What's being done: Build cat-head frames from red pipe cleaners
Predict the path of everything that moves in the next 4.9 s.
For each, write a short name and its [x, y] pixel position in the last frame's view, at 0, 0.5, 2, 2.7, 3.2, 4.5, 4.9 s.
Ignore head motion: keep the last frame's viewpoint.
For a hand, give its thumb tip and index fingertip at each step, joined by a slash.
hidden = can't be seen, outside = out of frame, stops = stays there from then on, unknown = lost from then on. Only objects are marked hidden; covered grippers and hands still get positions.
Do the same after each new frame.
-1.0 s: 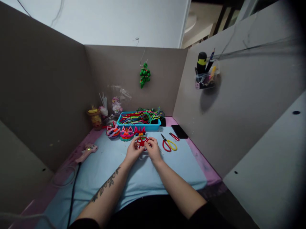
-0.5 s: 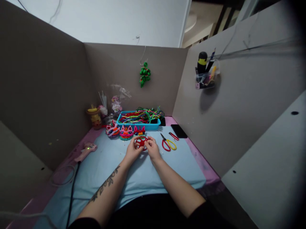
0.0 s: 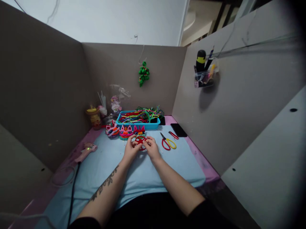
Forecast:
left hand: [142, 144]/[137, 136] [141, 143]/[135, 136] [141, 144]/[137, 137] [142, 146]/[137, 135] [141, 147]/[138, 134] [143, 149]/[136, 133] [139, 142]/[131, 133]

